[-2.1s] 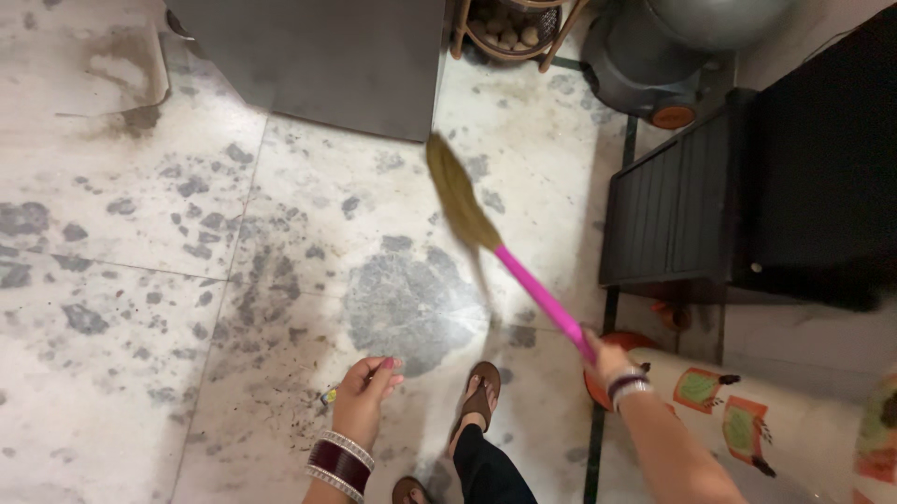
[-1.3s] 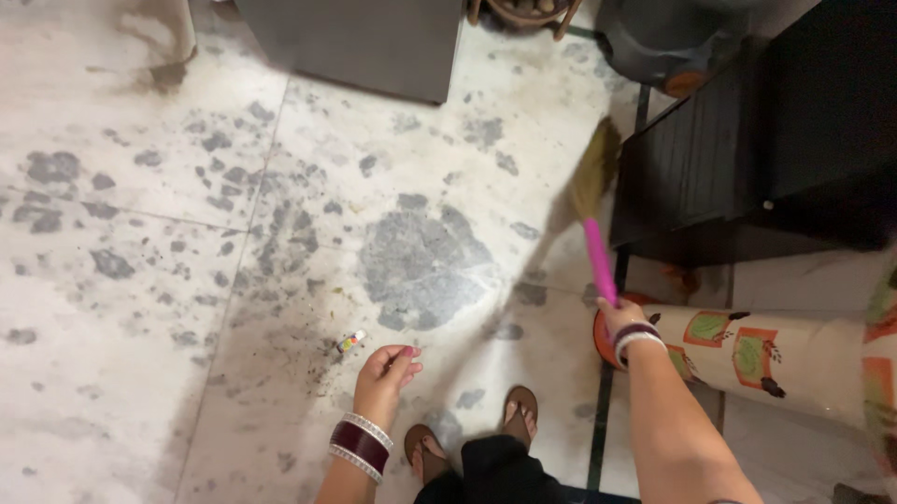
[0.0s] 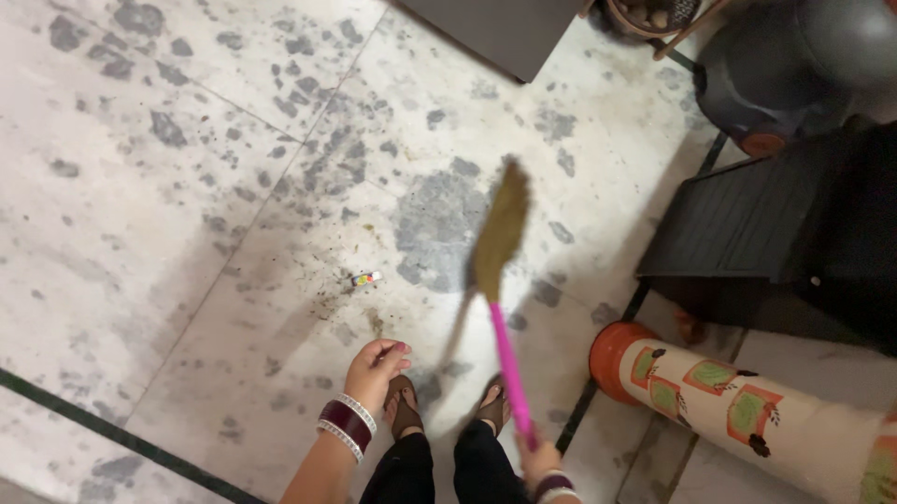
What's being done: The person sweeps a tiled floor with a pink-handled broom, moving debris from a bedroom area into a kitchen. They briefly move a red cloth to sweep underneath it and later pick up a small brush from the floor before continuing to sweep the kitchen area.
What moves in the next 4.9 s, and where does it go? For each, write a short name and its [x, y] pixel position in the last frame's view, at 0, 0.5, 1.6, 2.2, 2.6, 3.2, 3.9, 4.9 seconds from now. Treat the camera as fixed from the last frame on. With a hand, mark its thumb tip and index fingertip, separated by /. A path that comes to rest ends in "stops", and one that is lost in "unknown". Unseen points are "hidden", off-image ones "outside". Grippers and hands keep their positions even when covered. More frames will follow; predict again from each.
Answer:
pink-handled grass broom: [495, 304] [344, 199] [512, 235] [474, 393] [312, 244] [477, 246] [456, 174] [384, 116]
left hand: [398, 347]/[404, 348] [361, 352]/[365, 350] [390, 408]/[397, 403] [375, 491]/[382, 485] [328, 455]/[338, 449] [260, 389]/[274, 384] [320, 294]/[331, 296] [327, 280]/[338, 283]
right hand: [514, 430]/[528, 421] [437, 333]/[452, 307] [554, 416]/[551, 426] [486, 488]/outside [415, 399]/[426, 388] [490, 399]/[475, 418] [456, 248]/[453, 275] [474, 247]/[494, 252]

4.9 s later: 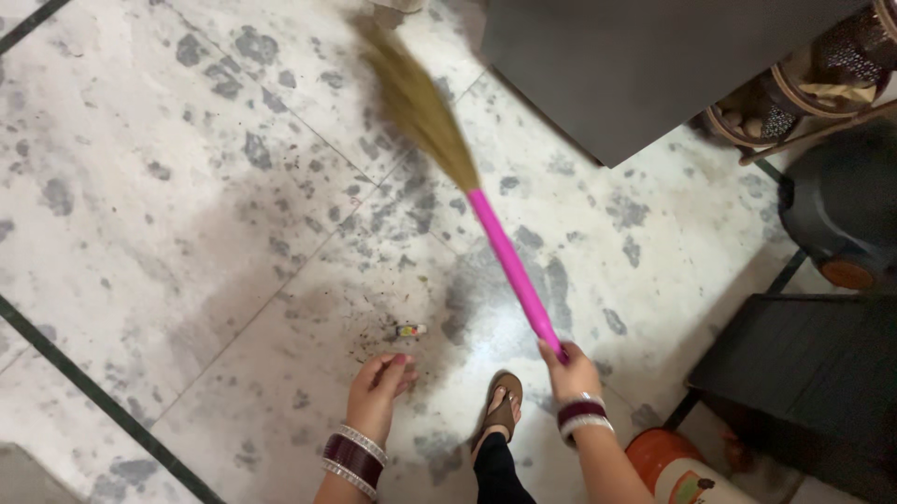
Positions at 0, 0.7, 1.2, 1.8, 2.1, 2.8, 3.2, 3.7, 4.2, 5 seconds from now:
pink-handled grass broom: [475, 195] [414, 256] [328, 167] [390, 177] [475, 237] [674, 287] [648, 210] [521, 242] [565, 197] [507, 147]
left hand: [398, 359]/[405, 360] [324, 418]/[335, 415] [311, 406]/[323, 400] [342, 393]/[352, 390] [379, 385]/[387, 384] [507, 320]/[510, 324] [503, 307]/[504, 311] [528, 279]/[528, 286] [526, 228]/[528, 233] [431, 219]/[442, 230]
right hand: [541, 344]/[557, 349] [442, 356]/[457, 372] [423, 326]/[436, 343] [483, 343]/[489, 351] [550, 406]/[544, 421] [654, 364]/[634, 395] [648, 295]/[651, 318] [550, 360]/[547, 382] [552, 281]/[538, 304] [506, 239]/[508, 266]

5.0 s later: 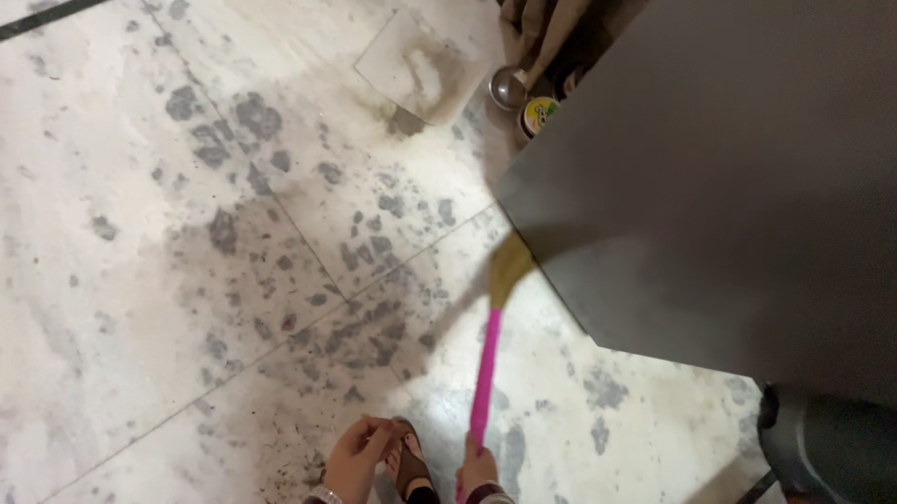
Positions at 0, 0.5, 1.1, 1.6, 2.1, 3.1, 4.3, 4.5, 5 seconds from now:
pink-handled grass broom: [495, 314] [388, 278] [438, 216] [400, 175] [331, 110] [365, 54] [239, 39] [247, 5] outside
dirt-stained white paper sheet: [418, 67] [418, 67] [418, 67] [371, 8] outside [155, 14] stops
left hand: [383, 418]/[394, 426] [342, 375]/[354, 379] [336, 386]/[348, 386] [357, 340]/[369, 342] [359, 317]/[370, 318] [312, 326]/[324, 325] [266, 395]/[284, 389] [274, 368]/[291, 362] [224, 353]/[242, 346]
right hand: [467, 428]/[462, 454] [435, 435]/[439, 445] [427, 302]/[413, 332] [416, 272]/[420, 300] [391, 201]/[407, 215] [475, 225]/[475, 244] [335, 168]/[354, 177] [380, 153]/[400, 156] [393, 160]/[404, 176]

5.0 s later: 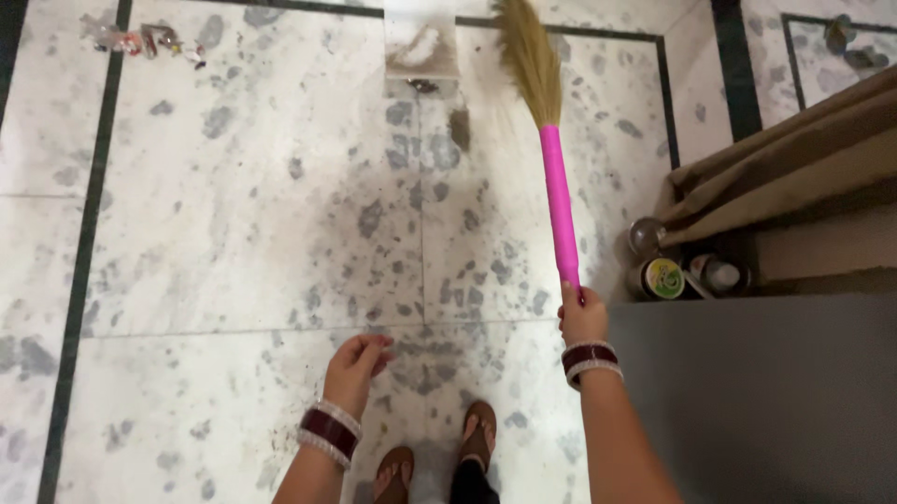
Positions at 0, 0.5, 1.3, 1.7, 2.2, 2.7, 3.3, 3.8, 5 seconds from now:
pink-handled grass broom: [549, 129] [526, 135] [565, 283] [546, 226] [654, 194] [599, 96] [665, 171] [573, 45] [716, 48]
left hand: [373, 341]/[382, 342] [338, 312]/[349, 310] [354, 339]/[363, 339] [442, 300]/[446, 303] [509, 232]/[511, 238] [530, 150]/[531, 158] [539, 106]/[538, 118] [565, 87]/[566, 99] [627, 49]/[625, 61]
right hand: [563, 278]/[560, 290] [543, 305]/[551, 307] [529, 365]/[509, 378] [540, 303]/[533, 322] [622, 265]/[615, 278] [602, 198]/[592, 209] [625, 194]/[616, 197] [585, 129]/[575, 151] [703, 104]/[693, 121]

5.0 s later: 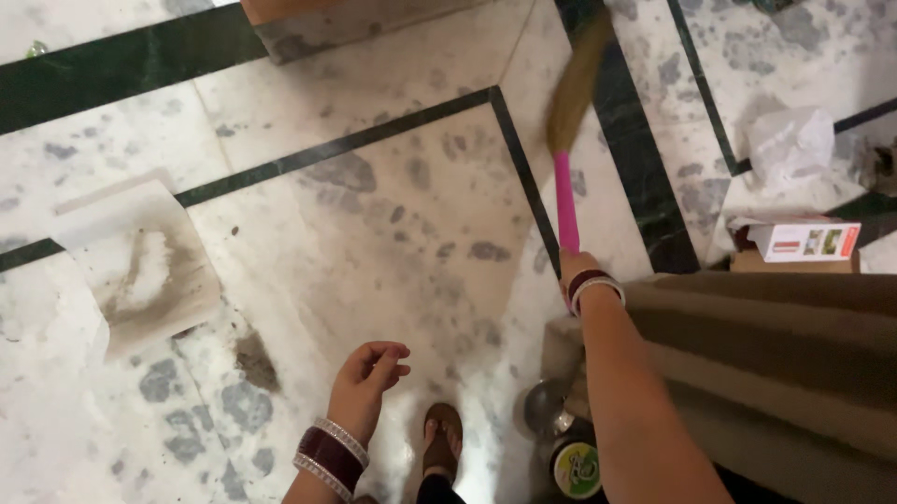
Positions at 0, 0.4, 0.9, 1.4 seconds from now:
pink-handled grass broom: [562, 155] [429, 207] [507, 232] [439, 323]
left hand: [392, 350]/[401, 350] [403, 333]/[411, 331] [419, 364]/[426, 362] [339, 451]/[350, 446]
right hand: [566, 250]/[560, 276] [495, 319]/[508, 318] [551, 403]/[559, 397] [464, 465]/[463, 475]

